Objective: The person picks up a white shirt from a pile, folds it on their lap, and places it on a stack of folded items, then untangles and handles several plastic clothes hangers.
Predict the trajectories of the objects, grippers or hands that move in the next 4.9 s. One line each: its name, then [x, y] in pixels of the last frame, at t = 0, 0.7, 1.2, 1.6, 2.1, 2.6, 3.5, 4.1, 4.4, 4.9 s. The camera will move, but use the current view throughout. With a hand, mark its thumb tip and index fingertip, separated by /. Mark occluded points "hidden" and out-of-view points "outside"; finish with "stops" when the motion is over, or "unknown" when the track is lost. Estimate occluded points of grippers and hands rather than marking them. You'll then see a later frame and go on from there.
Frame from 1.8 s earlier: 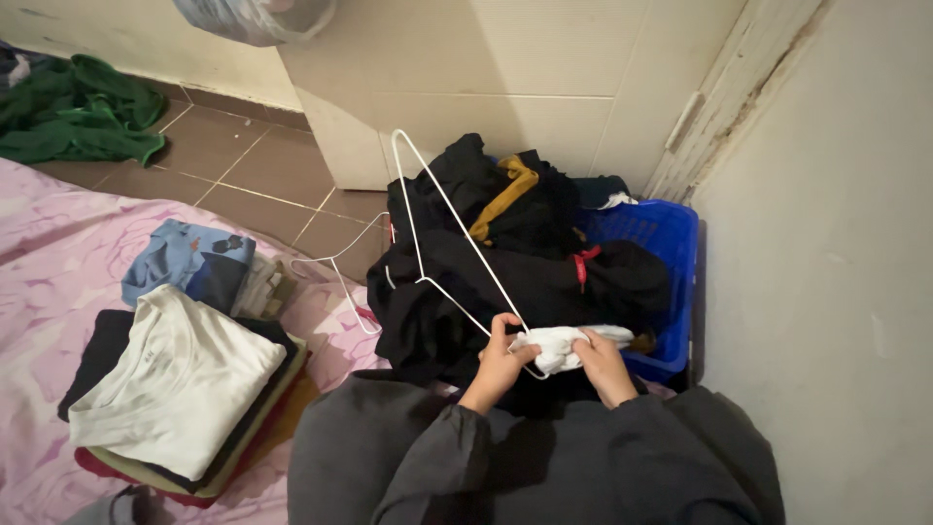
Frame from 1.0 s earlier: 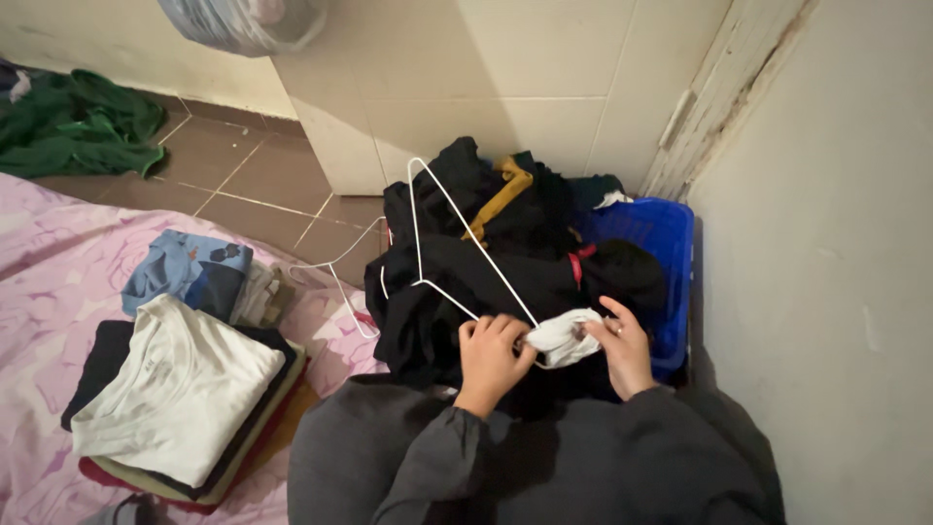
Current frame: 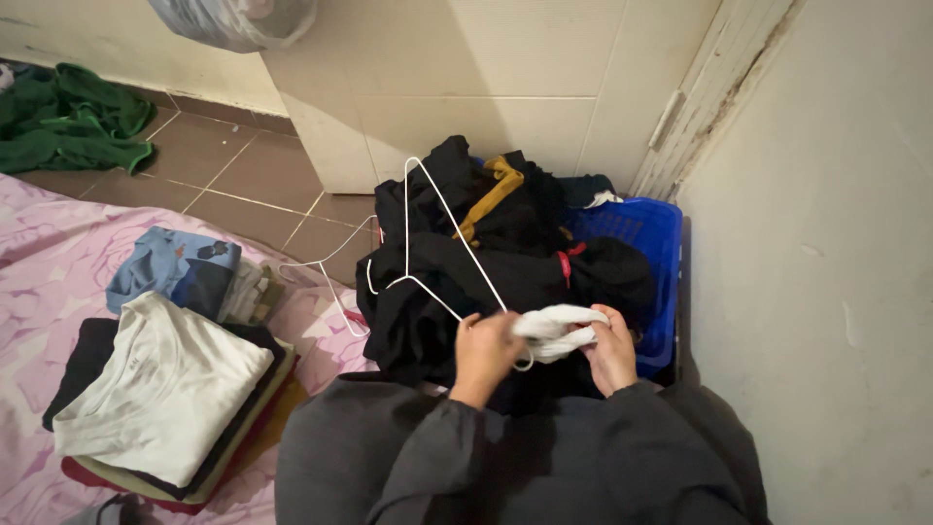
white clothes hanger: [445, 268] [445, 264] [442, 280] [441, 268] [523, 242] [586, 268] [561, 241] [521, 273] [512, 245] [295, 252]
small white shirt: [558, 330] [485, 310] [635, 316] [596, 319] [590, 345] stops
left hand: [515, 332]/[507, 314] [534, 365]/[516, 332] [505, 349]/[474, 350] [491, 380]/[470, 320] [481, 382]/[490, 346] [442, 355]/[459, 341] [457, 323]/[471, 310] [510, 386]/[473, 310] [479, 348]/[449, 287] [342, 317]/[295, 295]
right hand: [596, 319]/[595, 306] [544, 365]/[546, 350] [698, 313]/[694, 304] [613, 316]/[609, 303] [622, 253]/[613, 243] [666, 203]/[644, 202] [569, 277]/[567, 273] [530, 360]/[495, 327] [569, 331]/[559, 297] [568, 335]/[559, 308]

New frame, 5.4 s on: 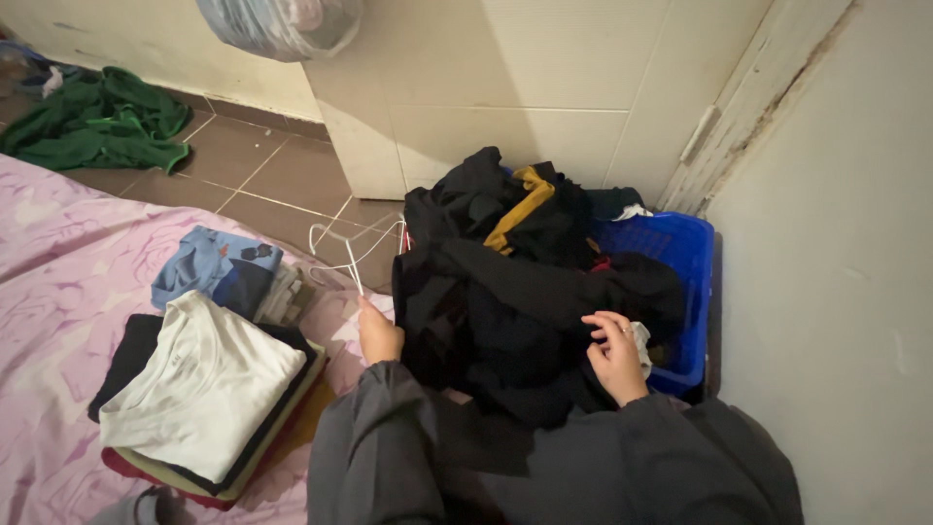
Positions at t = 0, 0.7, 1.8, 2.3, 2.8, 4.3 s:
white clothes hanger: [364, 255] [376, 281] stops
small white shirt: [639, 347] [622, 343] [566, 410] [564, 429] [571, 417] [541, 343]
left hand: [388, 327]/[358, 296] [445, 302]/[424, 270] [547, 380]/[528, 349] [537, 360]/[543, 368] [537, 349]/[540, 353] [458, 301]/[470, 296]
right hand: [593, 344]/[585, 320] [616, 336]/[625, 312] [578, 356]/[575, 341] [549, 385]/[553, 382] [558, 356]/[558, 345] [616, 365]/[620, 338]

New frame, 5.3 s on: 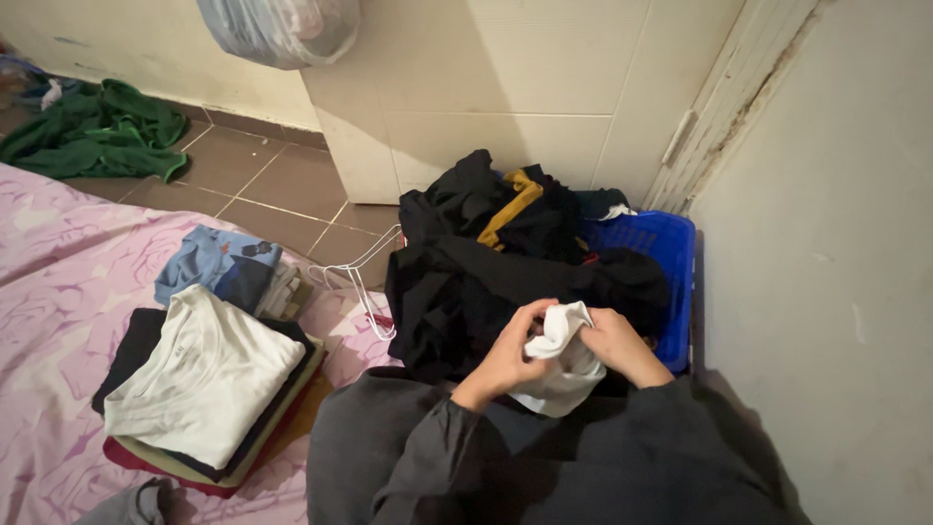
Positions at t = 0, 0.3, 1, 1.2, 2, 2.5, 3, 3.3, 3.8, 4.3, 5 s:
small white shirt: [558, 360] [564, 340] [536, 346] [511, 355] [502, 352] [497, 355] [499, 353] [498, 362] [511, 348] [513, 356] [520, 352]
left hand: [555, 363]/[557, 305] [518, 331]/[516, 314] [510, 337]/[520, 315] [477, 337]/[463, 309] [472, 310]/[468, 306] [485, 332]/[475, 351] [445, 313]/[456, 315] [461, 317]/[469, 328] [427, 298]/[422, 293] [466, 327]/[448, 265] [462, 314]/[462, 299]
right hand: [575, 329]/[563, 324] [594, 312]/[572, 306] [572, 325]/[567, 324] [596, 310]/[591, 316] [540, 325]/[539, 317] [508, 348]/[514, 334] [553, 321]/[550, 317] [507, 347]/[513, 339] [606, 295]/[591, 297] [571, 329]/[571, 342] [598, 307]/[591, 299]

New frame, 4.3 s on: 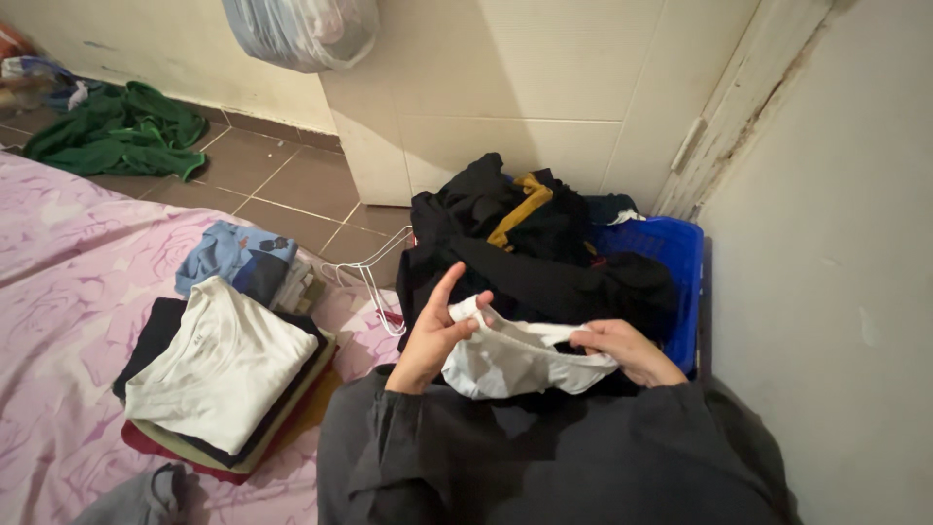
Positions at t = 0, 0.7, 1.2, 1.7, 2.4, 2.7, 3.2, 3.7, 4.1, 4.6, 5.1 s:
small white shirt: [520, 356] [528, 352] [515, 358] [521, 355] [514, 348] [520, 354] [528, 368] [529, 373] [530, 369] [529, 374] [531, 360]
left hand: [476, 325]/[460, 265] [472, 313]/[472, 298] [445, 305]/[441, 291] [461, 307]/[456, 295] [458, 293]/[453, 285] [474, 300]/[475, 286] [554, 329]/[551, 321] [543, 328]/[535, 326] [547, 333]/[541, 327] [545, 338]/[547, 329] [506, 315]/[507, 298]
right hand: [579, 332]/[578, 345] [606, 311]/[599, 303] [582, 343]/[584, 358] [607, 315]/[596, 307] [596, 310]/[599, 302] [599, 314]/[597, 309] [569, 331]/[562, 296] [569, 330]/[567, 315] [576, 326]/[570, 299] [567, 335]/[561, 308] [605, 314]/[607, 307]

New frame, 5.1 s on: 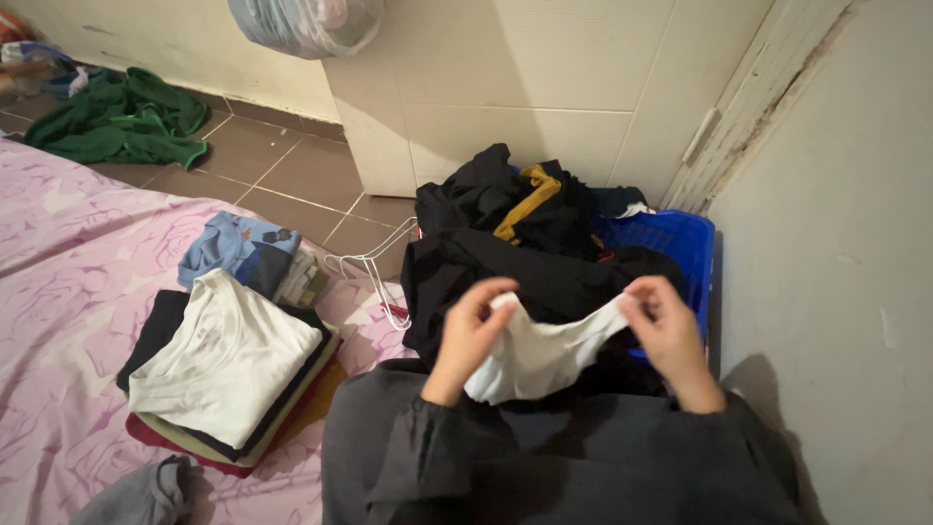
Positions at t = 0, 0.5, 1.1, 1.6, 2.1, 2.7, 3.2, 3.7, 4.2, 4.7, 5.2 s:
small white shirt: [539, 354] [548, 358] [567, 334] [582, 326] [590, 302] [598, 280] [551, 334] [538, 312] [523, 288] [538, 303] [532, 288]
left hand: [515, 309]/[515, 291] [555, 327]/[548, 310] [522, 332]/[518, 325] [582, 374]/[590, 363] [579, 304]/[570, 295] [554, 292]/[557, 286] [551, 297]/[560, 272] [538, 274]/[535, 261] [505, 253]/[486, 216] [476, 351]/[484, 343] [421, 292]/[425, 285]
right hand: [615, 307]/[617, 301] [573, 315]/[573, 302] [631, 286]/[631, 284] [630, 268]/[630, 253] [638, 259]/[623, 250] [696, 228]/[685, 218] [567, 307]/[570, 280] [543, 355]/[542, 324] [596, 319]/[600, 313] [616, 321]/[619, 315] [647, 318]/[650, 307]

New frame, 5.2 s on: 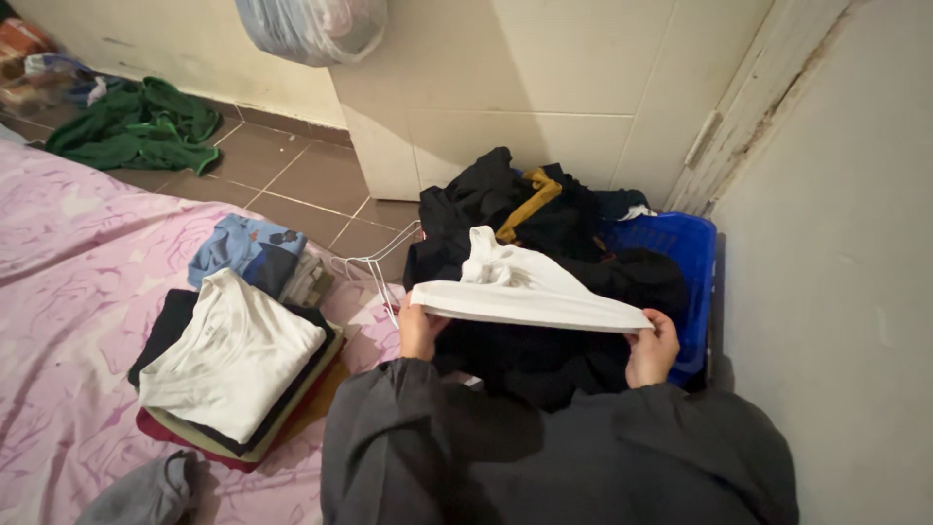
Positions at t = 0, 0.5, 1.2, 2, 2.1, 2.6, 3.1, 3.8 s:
small white shirt: [528, 289] [542, 299] [573, 302] [558, 288] [549, 286] [544, 256] stops
left hand: [418, 292]/[422, 285] [464, 304]/[457, 301] [454, 233]/[451, 234] [451, 296]/[459, 294] [457, 276]/[461, 276] [479, 273]/[472, 273] [476, 275]/[469, 277] [467, 262]/[465, 250]
right hand: [642, 318]/[644, 308] [639, 313]/[632, 296] [716, 249]/[698, 232] [680, 309]/[663, 305] [666, 289]/[649, 290] [626, 293]/[622, 296] [619, 290]/[620, 287] [623, 285]/[622, 265]

